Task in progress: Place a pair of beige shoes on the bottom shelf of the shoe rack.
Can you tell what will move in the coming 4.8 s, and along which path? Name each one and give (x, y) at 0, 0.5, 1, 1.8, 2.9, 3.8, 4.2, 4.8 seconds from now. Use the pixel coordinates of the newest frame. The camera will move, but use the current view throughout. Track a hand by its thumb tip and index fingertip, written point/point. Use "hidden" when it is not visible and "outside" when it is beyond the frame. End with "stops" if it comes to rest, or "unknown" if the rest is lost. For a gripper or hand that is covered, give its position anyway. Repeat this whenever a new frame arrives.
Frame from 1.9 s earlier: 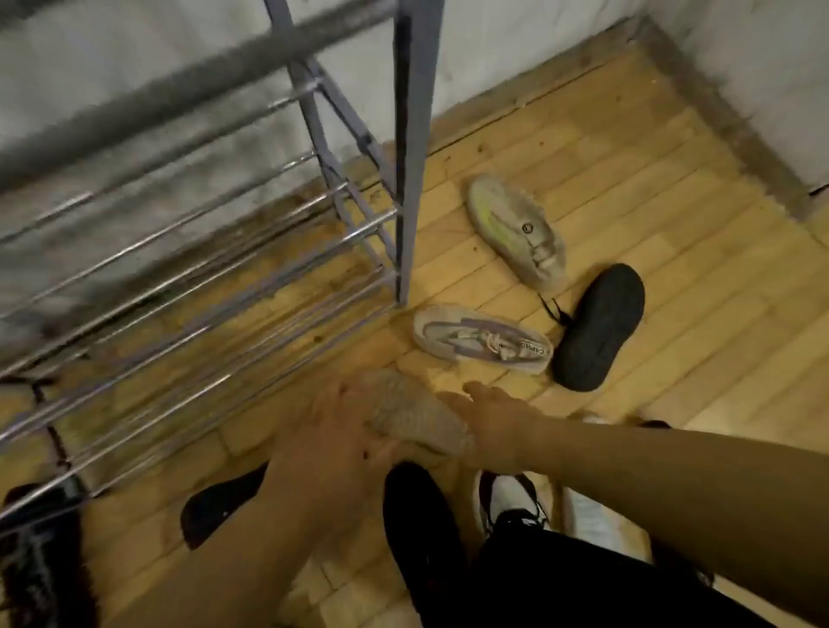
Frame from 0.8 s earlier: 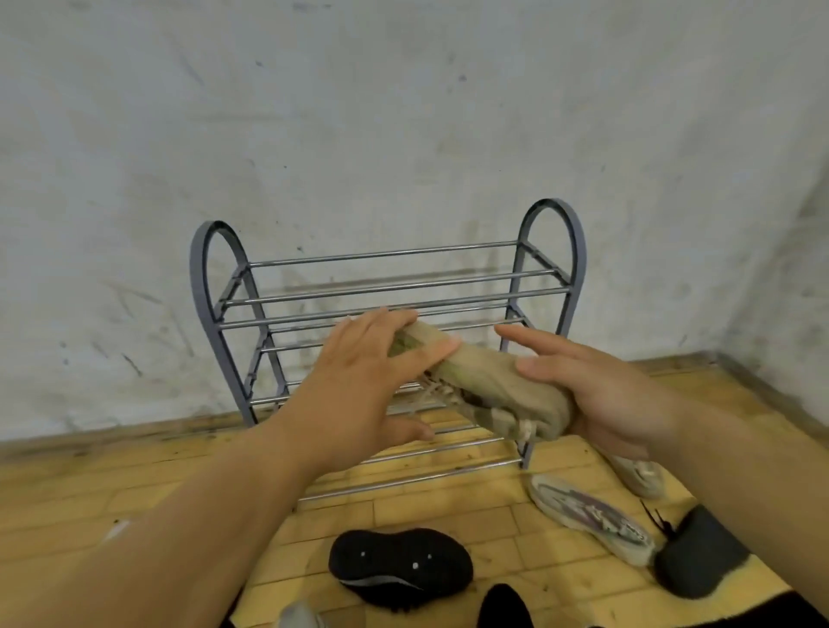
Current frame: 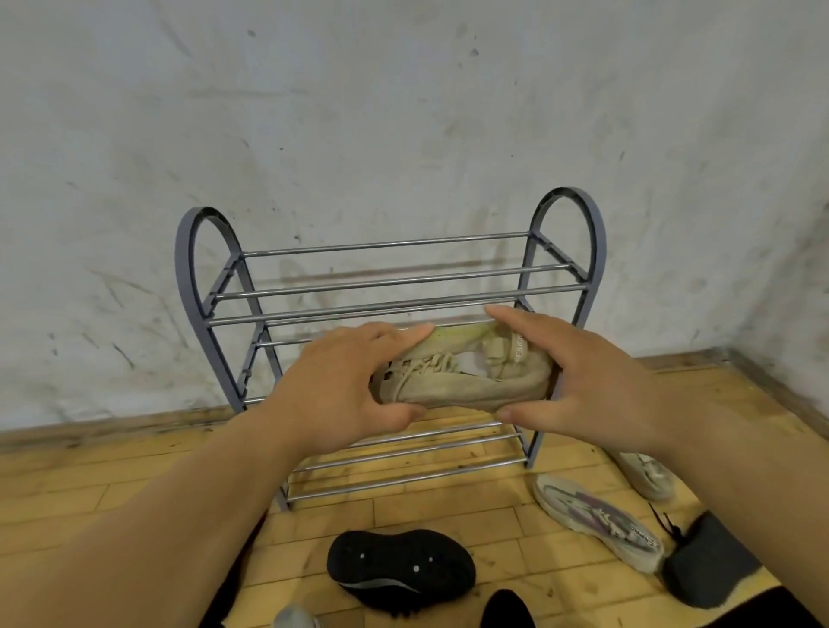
beige sneaker with lime accent: (460, 369) (475, 482) (344, 552) outside (612, 435) (559, 478) (551, 459) (484, 423)
beige sneaker with lime accent and round logo: (645, 473) (645, 473) (645, 473) (645, 473) (645, 473) (625, 447) (641, 436) (567, 252)
left hand: (425, 409)/(428, 318) (434, 524)/(447, 425) (255, 601)/(270, 514) outside (585, 477)/(534, 387) (556, 499)/(526, 446) (546, 483)/(521, 429) (454, 477)/(443, 368)
right hand: (498, 421)/(484, 305) (511, 493)/(481, 410) (373, 564)/(355, 483) outside (660, 449)/(626, 390) (629, 483)/(657, 456) (641, 458)/(668, 448) (598, 329)/(626, 267)

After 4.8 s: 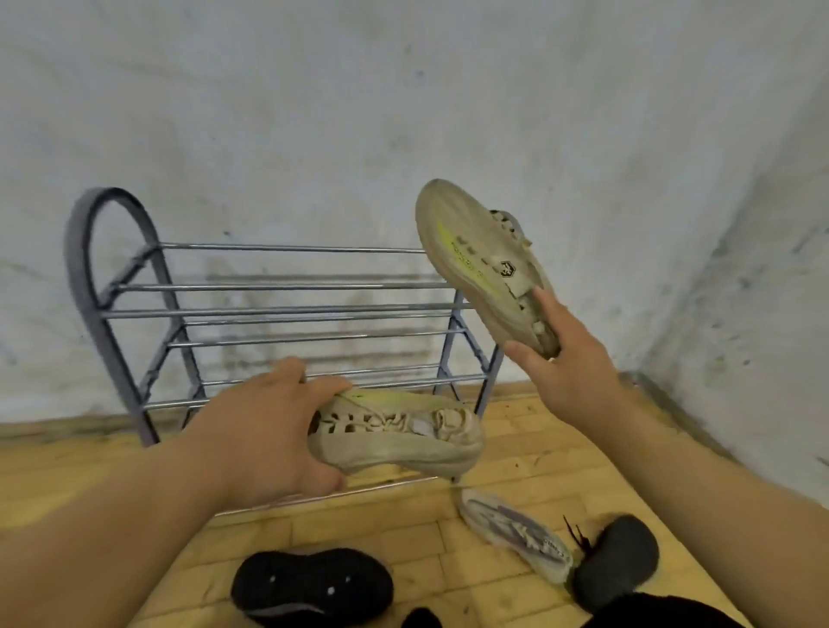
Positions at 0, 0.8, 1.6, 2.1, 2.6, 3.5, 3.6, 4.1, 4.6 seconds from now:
beige sneaker with lime accent: (391, 431) (301, 401) (421, 438) (439, 441) (438, 433) (411, 473) (400, 482) (345, 488) (319, 462)
beige sneaker with lime accent and round logo: (487, 268) (338, 262) (355, 271) (367, 273) (359, 305) (297, 526) (285, 542) (223, 544) (231, 476)
left hand: (353, 487)/(357, 374) (229, 440)/(248, 347) (374, 354)/(337, 280) (400, 304)/(373, 268) (355, 349)/(352, 324) (260, 546)/(275, 507) (245, 574)/(263, 534) (190, 593)/(206, 562) (224, 536)/(217, 496)
right hand: (508, 342)/(536, 285) (344, 288)/(381, 254) (472, 463)/(442, 395) (481, 462)/(459, 403) (467, 459)/(460, 405) (432, 498)/(424, 445) (424, 503)/(419, 451) (340, 520)/(354, 478) (303, 516)/(323, 469)

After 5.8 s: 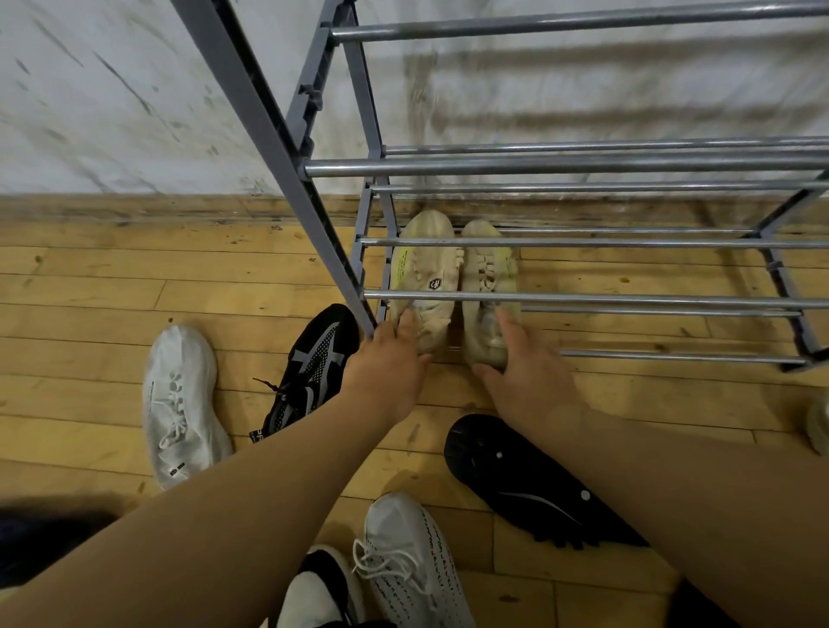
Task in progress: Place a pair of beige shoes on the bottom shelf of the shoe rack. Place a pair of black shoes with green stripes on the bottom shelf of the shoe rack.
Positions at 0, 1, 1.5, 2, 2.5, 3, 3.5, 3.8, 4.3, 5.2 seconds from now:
beige sneaker with lime accent and round logo: (425, 281) (424, 300) stops
black sneaker with green stripes: (538, 484) (546, 475) (521, 493) (510, 484) outside outside outside outside outside hidden
left hand: (428, 353)/(405, 310) (461, 495)/(432, 397) (463, 516)/(449, 418) (454, 519)/(440, 409) outside outside outside outside outside unknown
right hand: (477, 358)/(504, 302) (562, 436)/(551, 393) (594, 548)/(581, 427) (577, 557)/(552, 445) outside outside outside outside outside unknown

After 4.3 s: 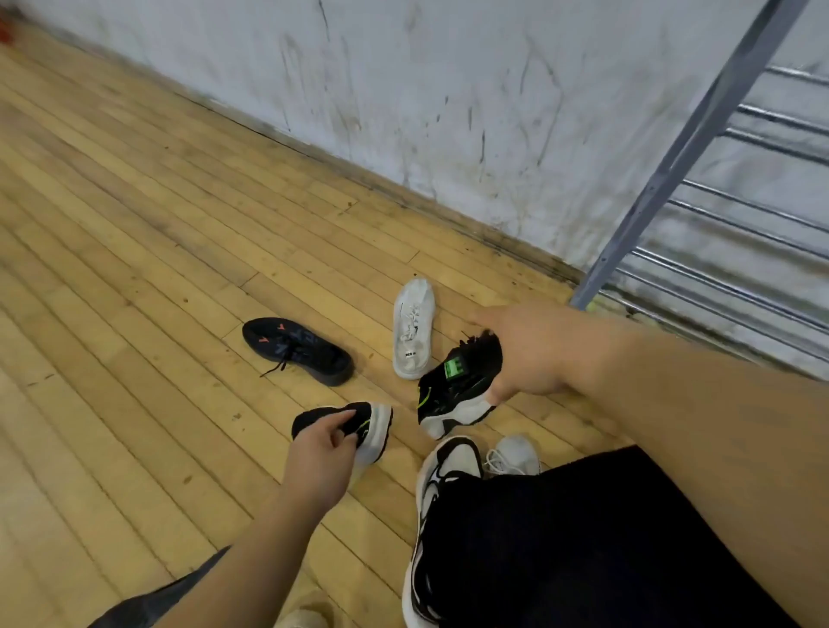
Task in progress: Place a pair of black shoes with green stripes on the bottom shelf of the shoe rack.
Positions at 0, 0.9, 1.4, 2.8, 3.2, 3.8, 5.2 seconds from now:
black sneaker with green stripes: (460, 385) outside outside outside outside outside (819, 477)
black sneaker with green stripes: (345, 433) outside outside outside outside (765, 522) (715, 480)
left hand: (348, 433)/(353, 408) outside outside outside outside outside (718, 488)/(733, 436)
right hand: (485, 404)/(469, 325) outside outside outside outside outside (801, 508)/outside

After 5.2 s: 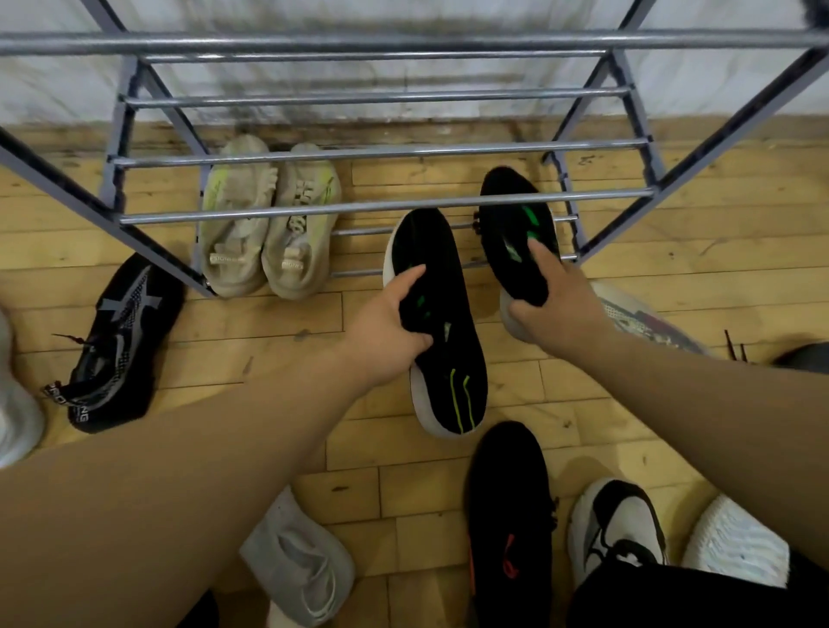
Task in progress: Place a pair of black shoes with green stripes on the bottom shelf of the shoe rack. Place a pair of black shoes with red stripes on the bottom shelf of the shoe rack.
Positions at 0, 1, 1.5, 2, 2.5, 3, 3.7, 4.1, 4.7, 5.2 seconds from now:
black sneaker with green stripes: (519, 246) (543, 198) stops
black sneaker with green stripes: (435, 320) (454, 248) (468, 176) (484, 196) stops
black sneaker with red stripes: (510, 528) (510, 528) (510, 528) (510, 528) (525, 466) (715, 441) (688, 409) (680, 412) outside outside
black sneaker with orange toe marks: (803, 359) (803, 359) (803, 359) (803, 359) (803, 359) (796, 400) (787, 391) (781, 426) (785, 436) (785, 436)
left hand: (426, 340)/(420, 264) (419, 261)/(403, 217) (396, 317)/(391, 260) (449, 442)/(439, 379) (575, 488)/(547, 373) (717, 451)/(688, 320) (699, 414)/(640, 316) (692, 416)/(632, 322) (800, 473)/(789, 345) outside
right hand: (512, 296)/(531, 237) (459, 320)/(481, 244) (457, 233)/(489, 178) (505, 439)/(502, 378) (594, 363)/(565, 337) (828, 410)/outside outside (784, 449)/outside outside outside

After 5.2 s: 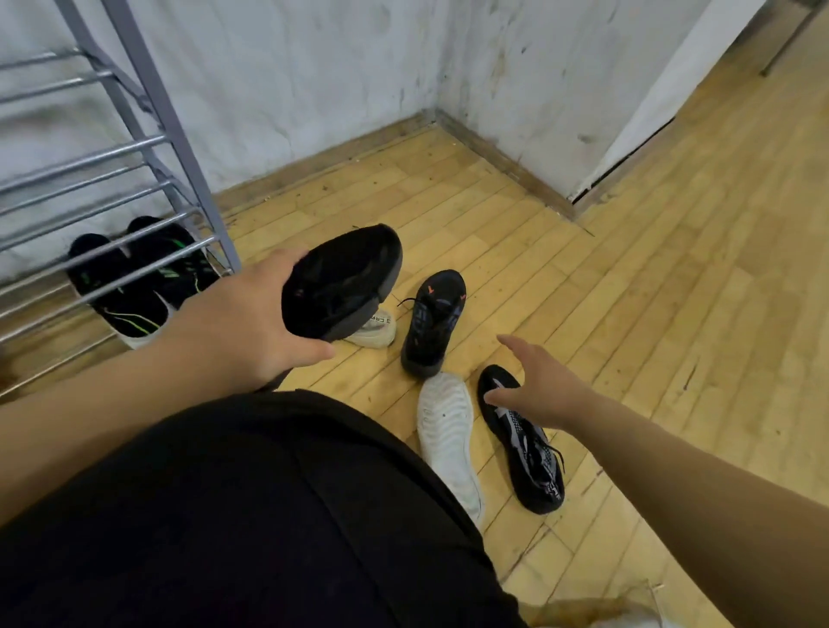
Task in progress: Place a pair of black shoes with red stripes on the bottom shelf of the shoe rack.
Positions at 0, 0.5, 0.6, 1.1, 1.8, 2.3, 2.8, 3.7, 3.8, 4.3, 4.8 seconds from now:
black sneaker with red stripes: (324, 298) outside outside outside outside outside hidden hidden hidden hidden hidden
left hand: (341, 349)/(310, 248) (51, 389)/(31, 234) outside outside outside outside outside unknown
right hand: (483, 392)/(500, 331) (169, 324)/(180, 178) outside outside outside outside outside unknown

